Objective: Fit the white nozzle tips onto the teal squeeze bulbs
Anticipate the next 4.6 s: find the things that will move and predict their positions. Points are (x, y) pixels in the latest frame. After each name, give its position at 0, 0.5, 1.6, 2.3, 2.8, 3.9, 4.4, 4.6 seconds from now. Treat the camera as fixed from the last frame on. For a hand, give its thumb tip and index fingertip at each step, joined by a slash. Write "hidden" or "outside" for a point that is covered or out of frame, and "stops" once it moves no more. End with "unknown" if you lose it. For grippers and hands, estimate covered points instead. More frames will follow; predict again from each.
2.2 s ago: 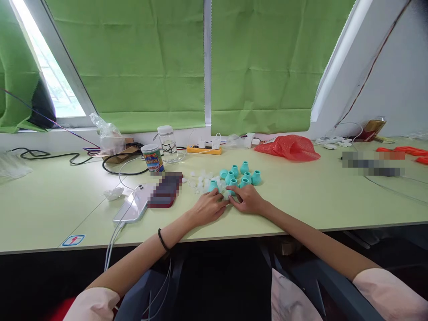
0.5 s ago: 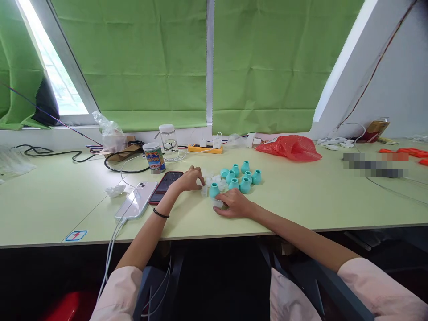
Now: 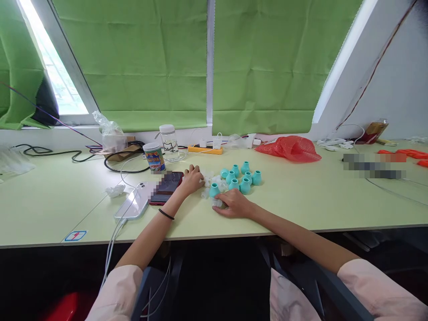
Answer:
small white nozzle insert: hidden hidden (210, 180) (215, 203) (215, 203) (217, 204) (216, 200) (216, 200)
left hand: (205, 182)/(204, 180) (202, 181)/(203, 183) (213, 178)/(214, 180) (216, 204)/(219, 204) (215, 205)/(218, 202) (215, 204)/(220, 202) (213, 201)/(220, 196) (212, 200)/(219, 195)

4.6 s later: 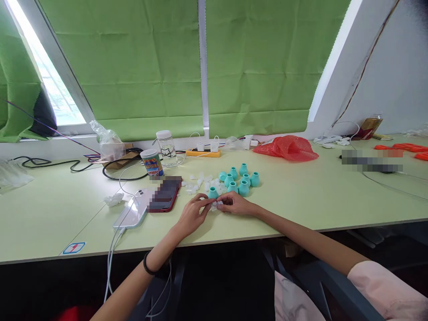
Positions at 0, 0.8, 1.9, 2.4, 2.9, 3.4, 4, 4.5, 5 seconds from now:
teal squeeze bulb: (243, 188) (243, 188) (243, 188) (243, 188) (243, 188) (243, 188) (243, 188) (244, 186) (245, 203)
left hand: (210, 205)/(218, 199) (213, 213)/(219, 203) (214, 210)/(216, 203) (213, 205)/(212, 208) (217, 210)/(214, 214) (216, 210)/(215, 211) (210, 214)/(214, 206) (225, 210)/(225, 203) (225, 214)/(227, 207)
right hand: (217, 208)/(216, 210) (217, 207)/(215, 209) (216, 207)/(211, 205) (217, 211)/(212, 204) (216, 214)/(209, 207) (216, 213)/(209, 204) (244, 192)/(242, 181) (242, 194)/(243, 180) (242, 207)/(239, 199)

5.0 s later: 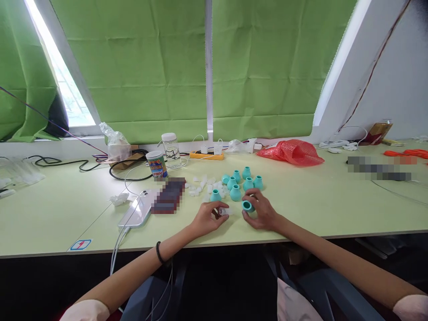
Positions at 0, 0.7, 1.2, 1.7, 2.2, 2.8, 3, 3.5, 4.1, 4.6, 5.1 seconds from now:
teal squeeze bulb: (248, 206) (238, 213) (236, 211) (236, 212) (235, 209) (237, 210) (237, 210) (239, 204) (236, 203) stops
translucent white nozzle: (225, 211) (226, 211) (226, 212) (226, 216) (226, 213) (228, 204) (228, 204) (230, 200) (225, 201) stops
white nozzle tip cap: hidden hidden hidden hidden hidden hidden hidden (207, 185) (217, 198) (217, 200) (217, 202)
left hand: (228, 217)/(230, 210) (229, 216)/(228, 209) (227, 217)/(228, 211) (226, 219)/(232, 215) (227, 219)/(231, 211) (203, 185)/(201, 181) (205, 187)/(202, 183) (209, 188)/(210, 183) (214, 201)/(216, 198) (216, 203)/(215, 202) (216, 206)/(216, 204)
right hand: (246, 210)/(242, 202) (237, 217)/(233, 212) (235, 219)/(232, 216) (238, 221)/(234, 220) (236, 220)/(229, 219) (234, 214)/(231, 213) (233, 214)/(230, 213) (231, 207)/(227, 207) (227, 207)/(229, 209) stops

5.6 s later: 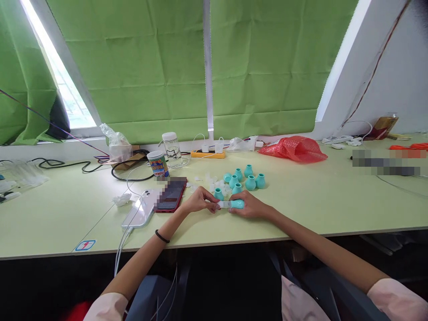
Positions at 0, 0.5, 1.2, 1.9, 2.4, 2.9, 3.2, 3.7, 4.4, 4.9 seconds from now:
teal squeeze bulb: (237, 204) (238, 204) (238, 203) (238, 206) (259, 169) (271, 172) (271, 173) stops
translucent white nozzle: (227, 204) (227, 204) (228, 203) (224, 204) (264, 161) (274, 162) stops
white nozzle tip cap: (221, 204) (222, 204) (222, 202) (217, 204) (266, 158) (275, 156) stops
left hand: (220, 209)/(221, 205) (220, 208)/(220, 205) (219, 208)/(219, 204) (216, 210)/(218, 204) (204, 183)/(208, 187) (194, 182)/(199, 180) (202, 188)/(205, 183) (205, 182)/(208, 178) (181, 192)/(186, 193) (193, 182)/(195, 182)
right hand: (230, 211)/(232, 210) (230, 211)/(231, 209) (228, 210)/(232, 209) (227, 211)/(230, 214) (259, 169)/(254, 166) (269, 166)/(270, 165) (267, 169)/(270, 166) (271, 164)/(282, 153) (222, 198)/(216, 196) (203, 201)/(202, 205)

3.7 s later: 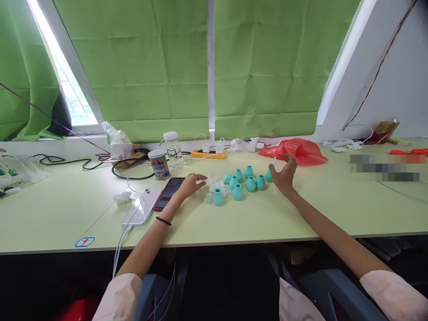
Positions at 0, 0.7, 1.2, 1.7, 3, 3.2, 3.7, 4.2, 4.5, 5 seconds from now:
teal squeeze bulb: (218, 197) (218, 197) (218, 197) (218, 197) (218, 197) (218, 197) (218, 197) (217, 196) (220, 203) (216, 206)
translucent white nozzle: hidden hidden hidden (223, 212) (223, 212) (223, 212) (221, 213) (235, 198) (238, 197) (231, 207)
small white nozzle insert: hidden hidden hidden (218, 205) (218, 213) (218, 212) hidden hidden hidden hidden
left hand: (206, 182)/(208, 178) (182, 191)/(186, 193) (194, 182)/(196, 182) (217, 204)/(219, 204) (220, 209)/(218, 209) (220, 207)/(218, 208) (221, 210)/(217, 206) (222, 201)/(219, 186) (224, 207)/(227, 199) (226, 212)/(228, 204)
right hand: (272, 165)/(283, 155) (222, 198)/(216, 196) (203, 201)/(202, 205) (226, 214)/(223, 212) (223, 216)/(224, 212) (223, 215)/(224, 210) (223, 218)/(222, 211) (235, 204)/(235, 194) (238, 204)/(237, 195) (235, 211)/(231, 206)

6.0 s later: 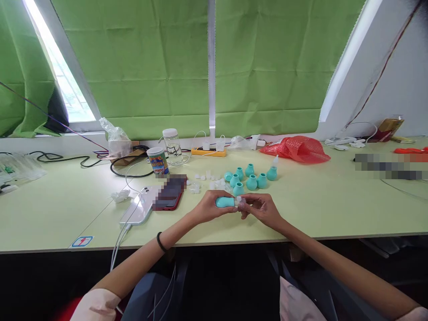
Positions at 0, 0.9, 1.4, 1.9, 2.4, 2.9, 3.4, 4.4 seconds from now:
teal squeeze bulb: (225, 202) (251, 176) (205, 171) (202, 170) (203, 171) (206, 174) (200, 170) (210, 187)
translucent white nozzle: (240, 202) (268, 164) (212, 167) (209, 168) (209, 166) (214, 170) (207, 166) (223, 177)
left hand: (238, 210)/(236, 202) (268, 173)/(265, 173) (212, 169)/(209, 166) (209, 172)/(208, 167) (210, 170)/(207, 165) (215, 173)/(212, 169) (209, 170)/(207, 167) (220, 181)/(220, 186)
right hand: (241, 205)/(237, 201) (212, 214)/(218, 203) (221, 187)/(220, 189) (208, 190)/(211, 183) (210, 191)/(207, 187) (230, 177)/(231, 171) (217, 193)/(210, 190) (230, 174)/(229, 170)

